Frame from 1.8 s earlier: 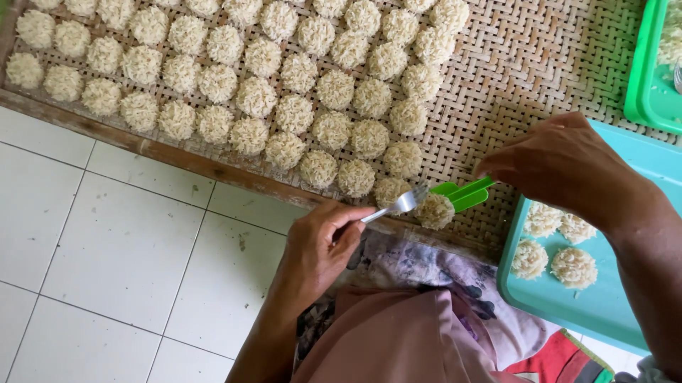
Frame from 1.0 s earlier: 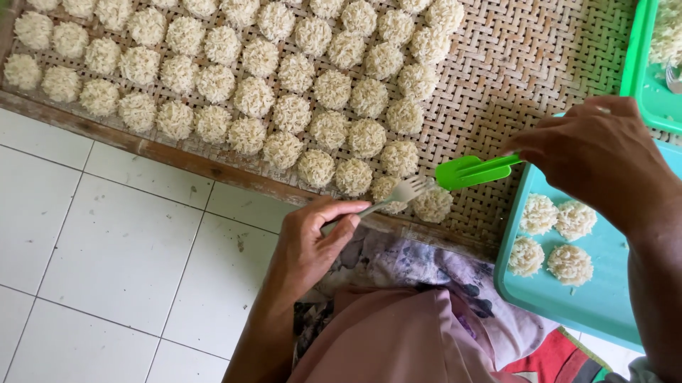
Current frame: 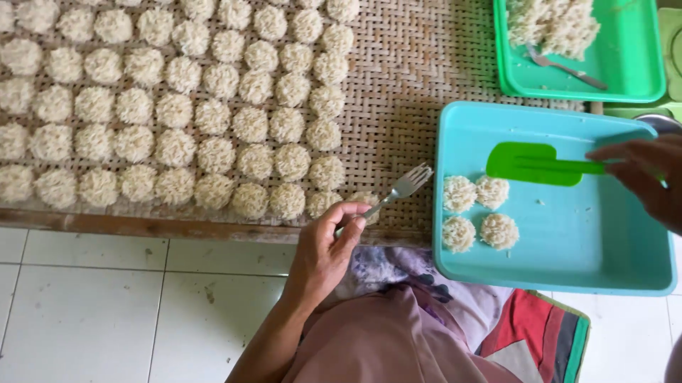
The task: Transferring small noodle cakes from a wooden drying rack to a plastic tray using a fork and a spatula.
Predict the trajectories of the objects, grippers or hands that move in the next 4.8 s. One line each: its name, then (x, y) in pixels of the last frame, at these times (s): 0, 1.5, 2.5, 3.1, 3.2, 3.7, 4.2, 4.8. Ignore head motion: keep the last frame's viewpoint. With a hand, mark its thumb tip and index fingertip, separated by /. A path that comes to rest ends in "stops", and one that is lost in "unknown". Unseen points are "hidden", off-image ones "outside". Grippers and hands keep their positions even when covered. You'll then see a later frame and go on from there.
metal fork: (390, 197) (473, 143) (469, 137) (497, 134) (496, 133) (492, 141) (494, 141) (483, 139)
green plastic spatula: (554, 165) (543, 188) (578, 120) (591, 130) (636, 146) (597, 158) (592, 140) (580, 118)
round noodle cake: (491, 191) (521, 157) (544, 135) (536, 132) (536, 132) (536, 132) (537, 134) (540, 141)
left hand: (363, 225)/(367, 212) (450, 162)/(444, 162) (445, 153)/(439, 150) (477, 142)/(472, 143) (475, 139)/(469, 141) (470, 148)/(464, 146) (473, 151)/(470, 152) (462, 148)/(460, 145)
right hand: (611, 172)/(594, 158) (603, 222)/(585, 196) (617, 126)/(602, 117) (652, 159)/(632, 126) outside/(668, 149) (629, 184)/(619, 164) (638, 169)/(625, 144) (621, 118)/(604, 116)

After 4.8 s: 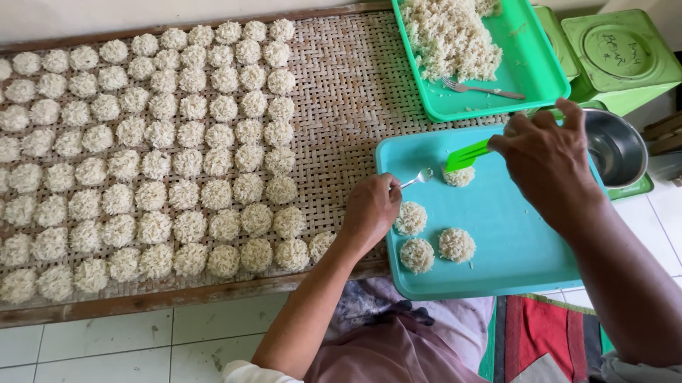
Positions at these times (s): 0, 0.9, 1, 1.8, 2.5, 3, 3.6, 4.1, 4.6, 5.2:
metal fork: (411, 182) (422, 180) (423, 180) (414, 179) (406, 178) (286, 243) (272, 258) (310, 243) (282, 239) (320, 217)
green plastic spatula: (480, 149) (513, 145) (501, 155) (533, 189) (486, 182) (380, 197) (360, 204) (360, 208) (354, 197) (455, 196)
round noodle cake: (458, 173) (455, 174) (455, 174) (455, 174) (442, 170) (331, 215) (317, 227) stops
left hand: (395, 195)/(394, 191) (406, 189)/(403, 190) (408, 190)/(405, 191) (399, 188)/(400, 189) (392, 189)/(389, 187) (271, 265)/(272, 258) (258, 278)/(259, 273) (295, 254)/(301, 245) (266, 256)/(272, 247) (304, 241)/(310, 228)
right hand: (511, 143)/(498, 144) (558, 145)/(533, 138) (548, 151)/(524, 142) (580, 190)/(567, 186) (516, 186)/(499, 180) (413, 185)/(391, 187) (388, 189)/(368, 191) (389, 195)/(368, 196) (389, 190)/(370, 182) (514, 196)/(485, 183)

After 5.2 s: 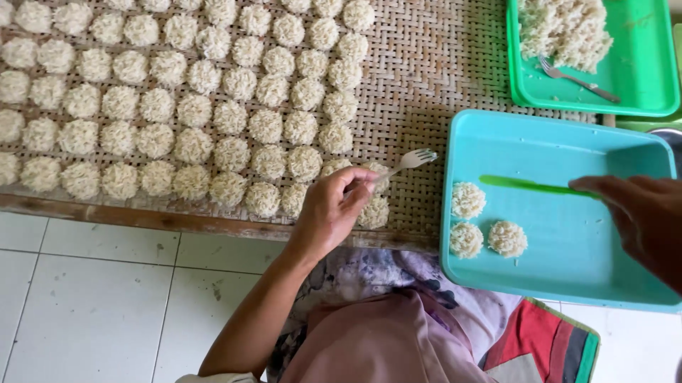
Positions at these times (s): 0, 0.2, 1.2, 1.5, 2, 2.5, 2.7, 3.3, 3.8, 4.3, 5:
metal fork: (394, 169) (446, 155) (465, 162) (465, 153) stops
green plastic spatula: (535, 186) (527, 226) (529, 170) (524, 172) (551, 144) (586, 153) (581, 156) (579, 146) (553, 179) (570, 192) (567, 167)
round noodle cake: (467, 200) (467, 200) (497, 144) (513, 147) (534, 154) (534, 162) (534, 162) (534, 162) (527, 185) (527, 183) (506, 145)
left hand: (373, 188)/(377, 178) (421, 180)/(421, 179) (446, 176)/(441, 177) (445, 171)/(440, 172) stops
right hand: (605, 202)/(578, 181) (592, 247)/(561, 223) (598, 212)/(570, 182) (577, 206)/(560, 175) (586, 157)/(573, 142) (635, 184)/(614, 154) (634, 195)/(618, 157) (631, 185)/(603, 152) (623, 217)/(597, 173) (652, 217)/(621, 192) (622, 202)/(594, 177)

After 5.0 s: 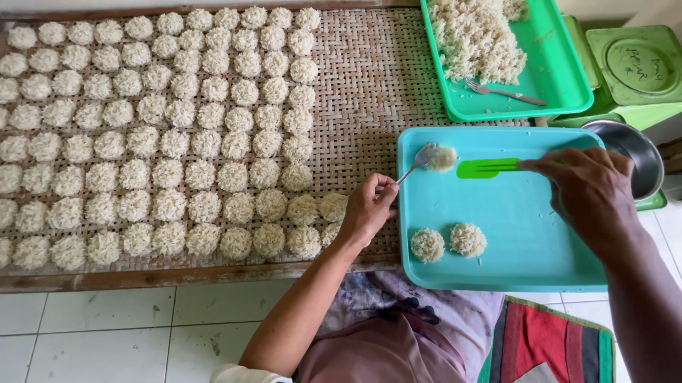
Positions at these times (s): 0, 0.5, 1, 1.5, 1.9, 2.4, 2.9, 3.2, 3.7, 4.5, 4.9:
metal fork: (409, 171) (400, 166) (402, 169) (399, 164) (402, 176) (408, 180) (388, 177) (318, 205) (292, 213) (285, 199) (271, 208)
green plastic spatula: (501, 166) (482, 177) (467, 148) (466, 150) (526, 171) (497, 188) (476, 168) (409, 169) (365, 174) (349, 163) (333, 166)
round noodle cake: (440, 157) (437, 162) (439, 161) (447, 170) (452, 172) (446, 173) (431, 157) (357, 175) (322, 185) stops
left hand: (396, 187)/(393, 187) (388, 185)/(386, 183) (391, 187)/(389, 187) (384, 184)/(383, 184) (386, 191)/(386, 178) (394, 192)/(394, 182) (373, 196)/(374, 184) (303, 225)/(304, 207) (283, 229)/(282, 216) (278, 216)/(277, 203) (261, 229)/(260, 212)
right hand: (555, 189)/(524, 171) (517, 186)/(492, 162) (503, 154)/(482, 143) (502, 159)/(479, 146) (577, 182)/(553, 166) (532, 202)/(518, 192) (512, 187)/(495, 169) (446, 176)/(425, 167) (398, 172)/(375, 170) (391, 149)/(369, 148) (368, 152)/(353, 154)

